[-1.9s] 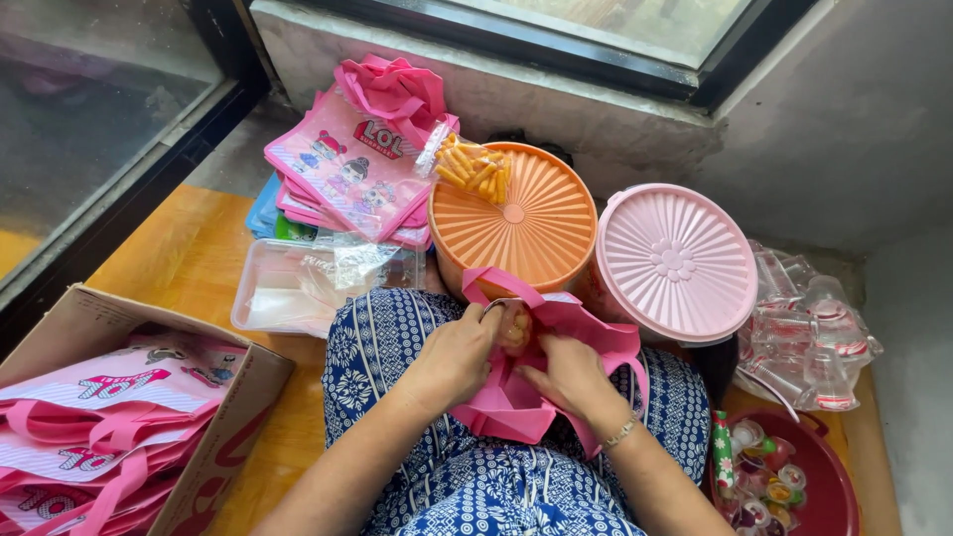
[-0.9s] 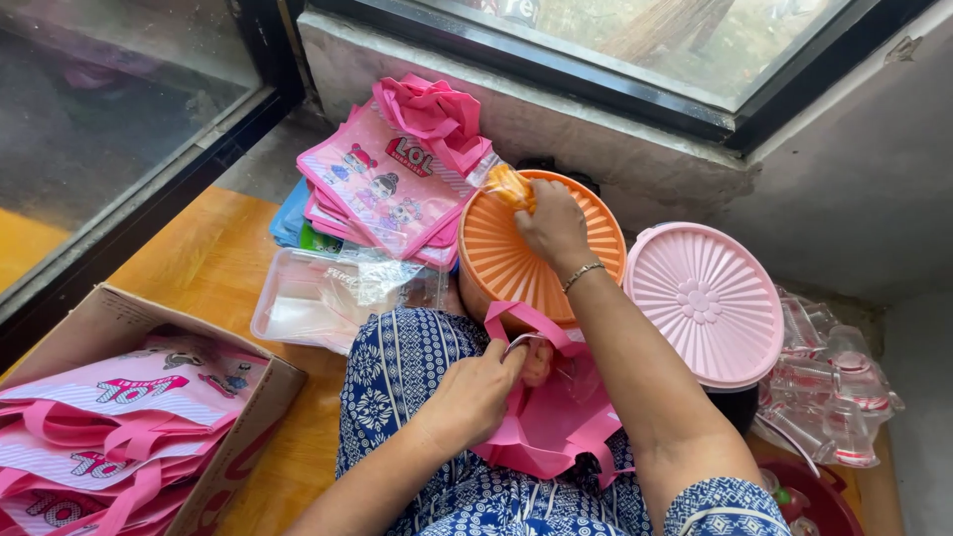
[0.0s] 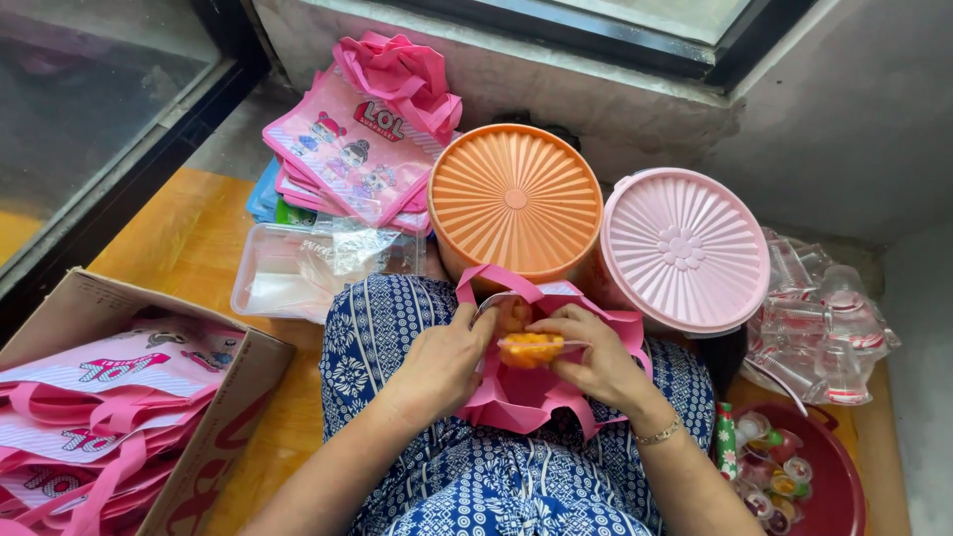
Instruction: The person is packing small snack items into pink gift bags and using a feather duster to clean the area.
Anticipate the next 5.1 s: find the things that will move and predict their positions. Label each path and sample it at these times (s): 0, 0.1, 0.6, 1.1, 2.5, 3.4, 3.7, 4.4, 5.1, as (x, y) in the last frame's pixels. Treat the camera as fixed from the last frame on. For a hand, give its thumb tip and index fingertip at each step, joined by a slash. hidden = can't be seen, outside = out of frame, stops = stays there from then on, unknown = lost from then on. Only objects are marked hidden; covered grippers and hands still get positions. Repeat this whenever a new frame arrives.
pink LOL gift bag: (539, 365) (543, 354) (560, 353) (566, 359) (565, 359) (567, 354) (570, 352) (565, 363) (563, 364)
packet of orange snack sticks: (532, 348) (524, 362) (530, 371) (539, 378) (550, 370) (541, 390) (546, 347) (546, 367) (546, 368)
small clear drink bottle with red label: hidden hidden hidden hidden (831, 322) (554, 367) (546, 375) (530, 395) (523, 396)
left hand: (474, 373)/(491, 316) (473, 372)/(492, 317) (482, 369)/(505, 324) (478, 372)/(499, 326) (480, 369)/(499, 319) (501, 412)/(508, 316) (496, 397)/(522, 335) (516, 382)/(509, 309) (506, 338)/(494, 345)
right hand: (548, 368)/(528, 332) (546, 373)/(515, 343) (544, 399)/(536, 378) (585, 385)/(574, 368) (799, 328)/(794, 315) (553, 387)/(556, 343) (492, 408)/(507, 365) (607, 407)/(632, 435) (584, 401)/(605, 391)

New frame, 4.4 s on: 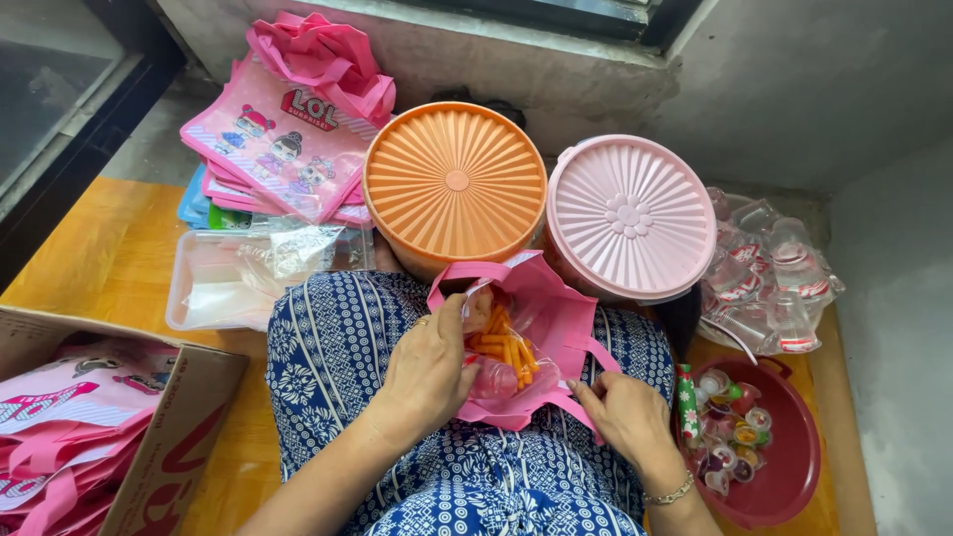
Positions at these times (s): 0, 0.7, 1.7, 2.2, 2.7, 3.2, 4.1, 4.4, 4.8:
pink LOL gift bag: (524, 342) (521, 344) (525, 344) (520, 349) (539, 368) (559, 356) (553, 347) (580, 350) (597, 333)
packet of orange snack sticks: (505, 348) (504, 350) (507, 348) (505, 343) (506, 356) (521, 378) hidden hidden hidden
left hand: (474, 367)/(459, 294) (460, 324)/(449, 332) (472, 326)/(455, 329) (454, 320)/(446, 333) (493, 326)/(497, 337) (529, 352)/(521, 364) (521, 331)/(517, 344) (544, 321)/(538, 327) (562, 319)/(567, 322)
right hand: (570, 381)/(597, 406) (546, 378)/(567, 366) (552, 383)/(573, 409) (555, 375)/(576, 401) (569, 376)/(591, 407) (549, 367)/(562, 392) (541, 348)/(544, 362) (562, 341)/(564, 356) (579, 330)/(580, 336)

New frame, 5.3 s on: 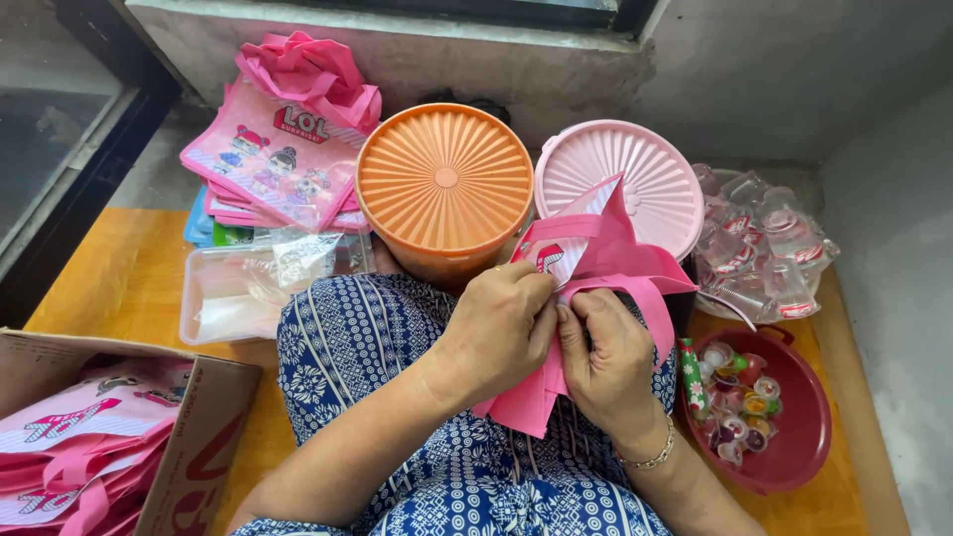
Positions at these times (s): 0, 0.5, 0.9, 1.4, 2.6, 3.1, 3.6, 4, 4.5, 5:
pink LOL gift bag: (588, 295) (581, 288) (578, 296) (553, 317) (476, 151) (469, 143) (472, 149) (457, 114) (459, 163) (458, 155)
left hand: (552, 298)/(548, 306) (554, 330)/(557, 299) (564, 347)/(534, 319) (500, 309)/(493, 319) (446, 105)/(443, 85) (349, 133)/(299, 102) (390, 126)/(351, 92) (357, 59)/(364, 71) (371, 171)/(346, 158) (367, 197)/(359, 199)
right hand: (561, 303)/(557, 310) (560, 302)/(556, 309) (581, 331)/(546, 307) (586, 353)/(580, 349) (533, 169)/(532, 159) (525, 148)/(537, 100) (523, 135)/(530, 109) (540, 102)/(549, 76) (523, 230)/(535, 181) (514, 208)/(517, 194)

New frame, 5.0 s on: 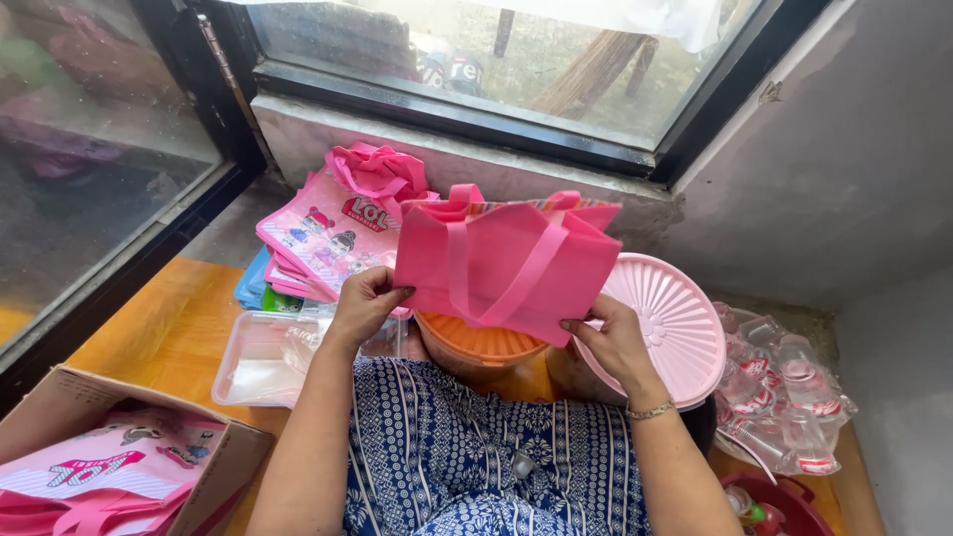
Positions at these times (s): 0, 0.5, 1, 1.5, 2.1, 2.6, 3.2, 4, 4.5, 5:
pink LOL gift bag: (506, 268) (507, 273) (497, 277) (508, 274) (501, 275) (502, 281) (504, 275) (486, 268) (476, 266) (471, 256)
left hand: (417, 290)/(409, 290) (418, 298)/(421, 290) (452, 264)/(423, 207) (450, 224)/(442, 229) (477, 219)/(474, 219) (500, 180)/(492, 183) (486, 163)/(463, 153) (411, 297)/(393, 237) (426, 281)/(401, 245) (433, 274)/(402, 240)
right hand: (552, 323)/(556, 311) (563, 324)/(564, 315) (553, 261)/(547, 228) (592, 146)/(596, 162) (569, 142)/(564, 175) (550, 180)/(549, 196) (591, 156)/(588, 154) outside outside outside

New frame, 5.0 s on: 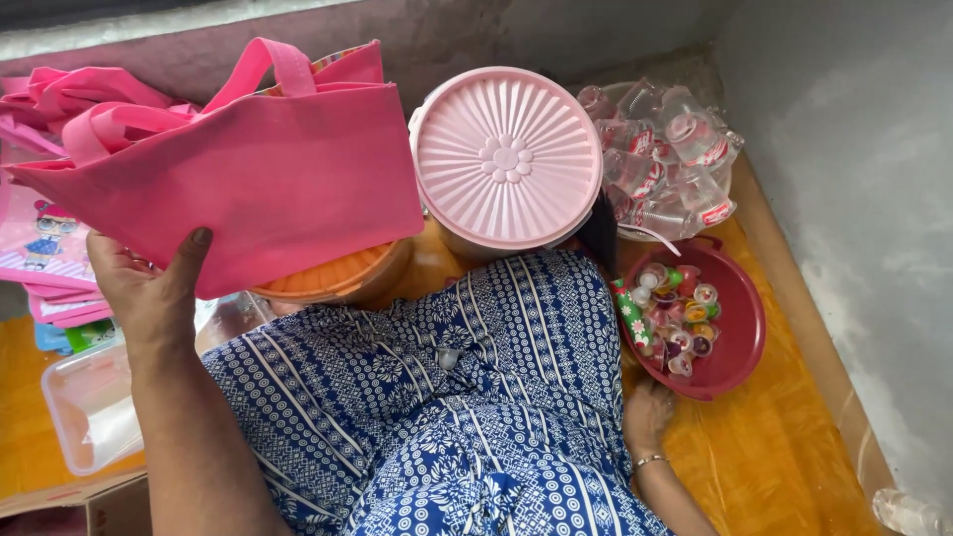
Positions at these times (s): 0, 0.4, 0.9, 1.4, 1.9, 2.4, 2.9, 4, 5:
pink LOL gift bag: (246, 182) (248, 182) (283, 185) (243, 150) (272, 159) (256, 162) (255, 160) (248, 160) (262, 174)
dark feather duster: (599, 235) (599, 235) (611, 226) (505, 136) (736, 75) (772, 64) (767, 146) (707, 99) (816, 112)
left hand: (203, 231)/(129, 208) (192, 231)/(109, 211) (172, 180)/(157, 171) (147, 196)/(145, 194) (210, 216)/(191, 219) (179, 244)/(163, 245) (176, 251)/(162, 252) (201, 247)/(185, 260) (216, 259)/(202, 256)
right hand: (648, 397)/(650, 382) (625, 382)/(623, 383) (630, 290)/(640, 277) (564, 328)/(562, 306) (665, 236)/(669, 229) (719, 220)/(721, 209) (712, 276)/(710, 268) (698, 227)/(702, 221) (716, 217)/(729, 213)

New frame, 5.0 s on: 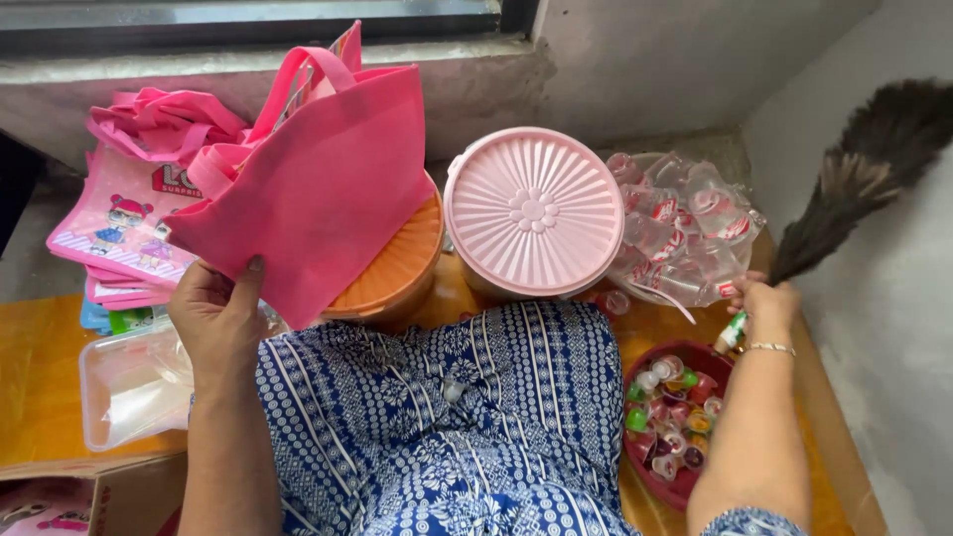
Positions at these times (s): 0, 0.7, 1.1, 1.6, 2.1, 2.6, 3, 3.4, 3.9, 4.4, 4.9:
pink LOL gift bag: (313, 189) (320, 189) (331, 181) (333, 158) (304, 169) (287, 191) (294, 167) (270, 179) (324, 176) (316, 109) (348, 208)
dark feather duster: (844, 194) (779, 200) (776, 213) (352, 210) (340, 209) (409, 244) (364, 227) (378, 244) (462, 253) (537, 206) (478, 212)
left hand: (259, 259)/(247, 255) (250, 252)/(234, 253) (266, 188)/(283, 174) (246, 200)/(264, 187) (256, 214)/(285, 203) (241, 218)/(242, 188) (259, 182)/(278, 165) (276, 143)/(109, 100) (299, 118)/(242, 106) (246, 59)/(281, 79) (211, 143)/(214, 122)
right hand: (736, 282)/(749, 281) (706, 274)/(748, 271) (731, 280)/(765, 284) (463, 377)/(453, 324) (430, 398)/(414, 307) (449, 352)/(449, 305) (445, 371)/(431, 320) (474, 390)/(463, 333) (521, 389)/(518, 340) (569, 373)/(576, 320) (536, 359)/(530, 309)

